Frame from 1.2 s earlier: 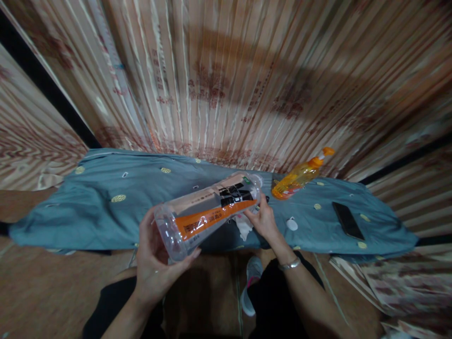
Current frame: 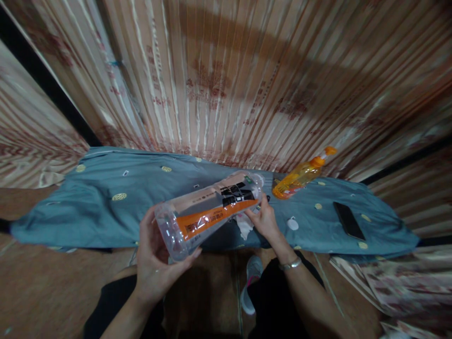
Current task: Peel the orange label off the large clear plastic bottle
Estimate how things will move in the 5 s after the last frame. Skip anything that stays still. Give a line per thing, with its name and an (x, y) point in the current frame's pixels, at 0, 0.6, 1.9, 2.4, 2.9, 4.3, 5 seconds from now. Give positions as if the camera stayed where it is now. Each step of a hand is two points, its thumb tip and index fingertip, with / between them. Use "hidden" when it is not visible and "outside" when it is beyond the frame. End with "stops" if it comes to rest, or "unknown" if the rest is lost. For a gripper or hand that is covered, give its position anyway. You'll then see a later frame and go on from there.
left hand: (198, 243)/(163, 207) (198, 244)/(165, 205) (199, 244)/(166, 207) (199, 244)/(164, 207) (199, 245)/(163, 207) (204, 247)/(166, 208) (211, 256)/(171, 209)

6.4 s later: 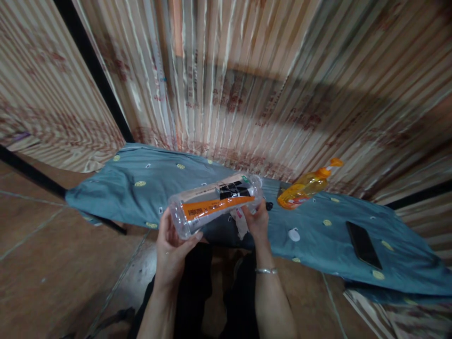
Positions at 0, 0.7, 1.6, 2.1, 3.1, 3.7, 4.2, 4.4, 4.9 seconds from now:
large clear plastic bottle with orange label: (215, 202) (212, 202) (209, 206) stops
left hand: (203, 232)/(178, 204) (199, 229)/(177, 202) (197, 228)/(180, 208) (193, 234)/(179, 212) (181, 234)/(182, 212) (185, 233)/(178, 207) (187, 235)/(176, 207) stops

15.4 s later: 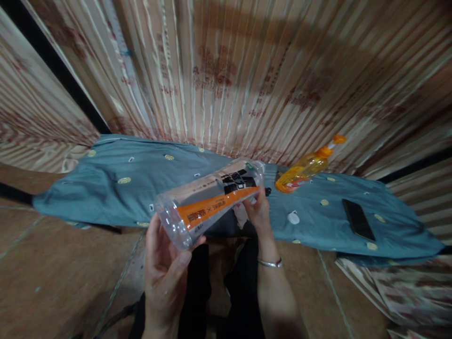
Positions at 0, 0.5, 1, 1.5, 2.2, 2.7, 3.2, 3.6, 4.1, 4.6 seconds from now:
right hand: (243, 195)/(250, 191) (243, 195)/(250, 191) (242, 195)/(250, 190) (241, 196)/(254, 182) (240, 194)/(266, 175) (243, 194)/(267, 175) (244, 193)/(267, 177) (245, 193)/(264, 175) stops

